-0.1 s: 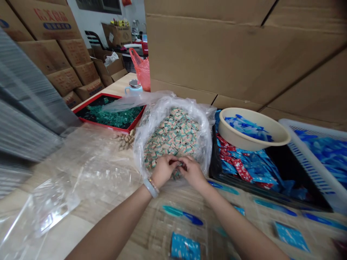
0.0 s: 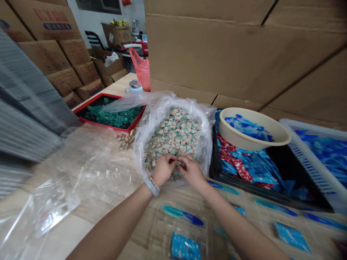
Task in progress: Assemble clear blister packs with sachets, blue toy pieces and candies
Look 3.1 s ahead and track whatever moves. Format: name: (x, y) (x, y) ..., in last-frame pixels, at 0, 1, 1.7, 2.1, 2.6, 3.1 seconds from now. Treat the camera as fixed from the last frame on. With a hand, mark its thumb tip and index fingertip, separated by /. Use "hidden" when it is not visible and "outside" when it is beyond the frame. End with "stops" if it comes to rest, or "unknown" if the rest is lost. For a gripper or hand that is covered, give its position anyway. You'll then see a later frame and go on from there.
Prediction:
left hand: (176, 162)/(179, 161) (177, 160)/(180, 162) (171, 150)/(173, 149) (172, 154)/(180, 148) (176, 149)/(179, 149) (177, 159)/(179, 159)
right hand: (181, 166)/(176, 161) (183, 165)/(181, 167) (189, 166)/(184, 161) (188, 166)/(181, 160) (188, 163)/(182, 158) (182, 164)/(176, 160)

